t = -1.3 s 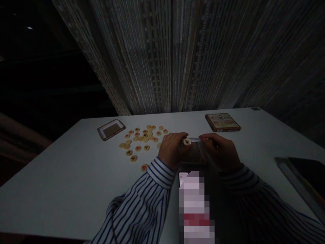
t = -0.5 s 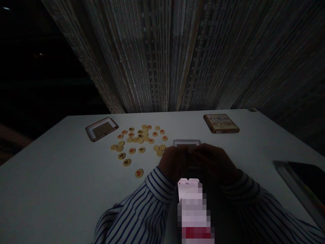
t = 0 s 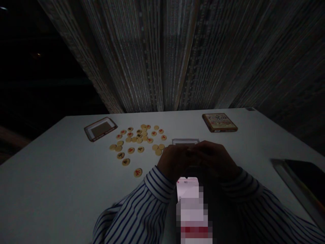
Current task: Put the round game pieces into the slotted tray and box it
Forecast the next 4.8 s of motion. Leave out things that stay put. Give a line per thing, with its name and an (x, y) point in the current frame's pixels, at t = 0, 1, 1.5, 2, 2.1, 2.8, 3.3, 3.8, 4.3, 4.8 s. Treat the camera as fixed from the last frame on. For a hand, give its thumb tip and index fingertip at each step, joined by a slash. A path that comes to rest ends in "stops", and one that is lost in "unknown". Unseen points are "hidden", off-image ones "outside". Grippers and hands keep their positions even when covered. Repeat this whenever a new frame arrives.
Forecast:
round wooden game piece with black character: (189, 151) (190, 150) (188, 152) hidden hidden hidden hidden hidden (194, 164) hidden
left hand: (194, 156)/(191, 156) (187, 151)/(189, 149) (185, 152)/(187, 151) (190, 151)/(192, 153) (190, 151)/(192, 154) (193, 160)/(191, 161) stops
right hand: (191, 152)/(192, 152) (195, 149)/(194, 151) (206, 144)/(203, 144) (204, 145)/(201, 142) (205, 144)/(202, 142) (205, 143)/(202, 142) (205, 144)/(201, 142) (202, 146)/(199, 143) stops

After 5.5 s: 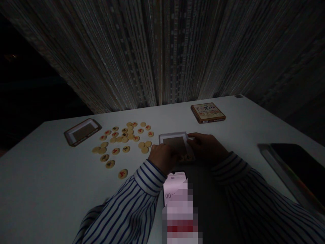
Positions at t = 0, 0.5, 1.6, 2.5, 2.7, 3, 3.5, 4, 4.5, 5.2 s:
left hand: (179, 155)/(179, 157) (179, 154)/(179, 158) (183, 156)/(185, 158) (179, 155)/(180, 160) (174, 152)/(177, 154) (159, 148)/(162, 146) (158, 152)/(163, 144) (153, 145)/(155, 142) (116, 158)/(116, 159) (91, 164)/(94, 158)
right hand: (188, 140)/(186, 137) (188, 141)/(186, 137) (188, 141)/(185, 137) (188, 141)/(186, 137) (188, 141)/(186, 137) (188, 140)/(185, 137) (189, 140)/(186, 135) (192, 134)/(190, 135) (196, 130)/(195, 133) (165, 138)/(164, 135)

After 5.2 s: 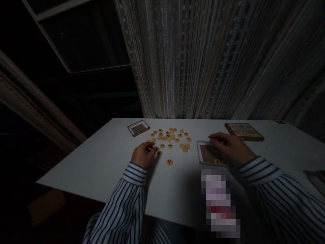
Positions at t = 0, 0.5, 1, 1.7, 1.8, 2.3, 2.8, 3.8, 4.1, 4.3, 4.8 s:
round wooden game piece with black character: (159, 154) (159, 154) (160, 154) (161, 151) (161, 150) (169, 147) (185, 144) (208, 145) (211, 148) stops
left hand: (156, 147)/(155, 145) (158, 156)/(156, 150) (161, 157)/(159, 151) (160, 153)/(160, 148) (161, 153)/(160, 148) (168, 151)/(167, 144) (185, 148)/(184, 140) (206, 148)/(207, 141) (210, 151)/(209, 145) (211, 152)/(211, 145) (208, 151)/(208, 144)
right hand: (211, 140)/(208, 139) (177, 146)/(176, 146) (170, 150)/(169, 152) (177, 146)/(175, 146) (180, 145)/(177, 145) (197, 141)/(192, 141) (207, 142)/(202, 142) (219, 143)/(215, 144) (216, 147)/(213, 148) (215, 147)/(212, 149) (215, 146)/(213, 147)

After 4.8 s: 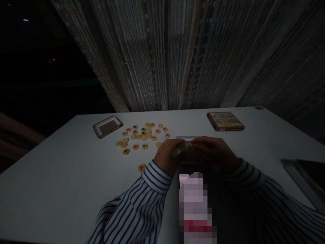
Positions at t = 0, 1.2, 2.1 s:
left hand: (185, 151)/(185, 142) (184, 148)/(185, 147) (175, 148)/(174, 144)
right hand: (192, 145)/(191, 145) (189, 153)/(184, 147) (192, 157)/(191, 160)

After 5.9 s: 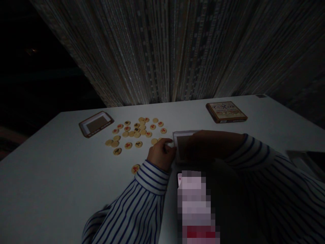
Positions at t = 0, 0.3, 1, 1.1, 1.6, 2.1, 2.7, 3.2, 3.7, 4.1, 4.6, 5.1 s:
round wooden game piece with red character: hidden hidden (157, 147) (157, 147) (157, 147) (157, 147) (157, 147) (157, 147) (154, 146) (146, 142) (143, 142) (137, 151)
left hand: (173, 149)/(172, 143) (174, 148)/(173, 143) (175, 153)/(173, 145) (175, 153)/(173, 145) (174, 149)/(173, 143) (143, 137)/(145, 133) (137, 143)/(140, 137) (137, 143)/(140, 137) (135, 141)/(137, 135) (136, 144)/(137, 135) (143, 147)/(142, 139) (134, 153)/(136, 148)
right hand: (189, 147)/(185, 153) (194, 152)/(188, 154) (210, 148)/(203, 143) (210, 148)/(202, 142) (211, 147)/(206, 140) (205, 141)/(203, 140) (165, 148)/(165, 144) (153, 149)/(161, 146) (150, 148)/(155, 148) (142, 139)/(145, 146) (138, 139)/(144, 148) (147, 140)/(149, 145)

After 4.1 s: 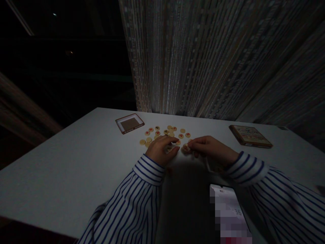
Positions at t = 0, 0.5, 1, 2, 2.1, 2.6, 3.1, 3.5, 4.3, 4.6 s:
round wooden game piece with red character: (186, 148) (183, 147) (170, 154) (165, 158) (166, 159) hidden hidden hidden hidden hidden
round wooden game piece with black character: (184, 149) (184, 149) (184, 149) (186, 150) (186, 150) (182, 145) (182, 145) (181, 146) stops
left hand: (177, 148)/(179, 141) (186, 151)/(184, 144) (170, 156)/(170, 152) (168, 161)/(166, 155) (169, 160)/(167, 153) (175, 151)/(175, 142) (181, 151)/(181, 142) (183, 151)/(181, 143) (178, 148)/(178, 142) (180, 150)/(179, 142)
right hand: (187, 145)/(186, 151) (184, 144)/(186, 153) (188, 146)/(186, 151) (186, 151)/(184, 150) (187, 151)/(185, 150) (183, 145)/(181, 147) (183, 142)/(178, 145) (181, 143)/(177, 147) (197, 137)/(193, 140) (215, 142)/(209, 144)

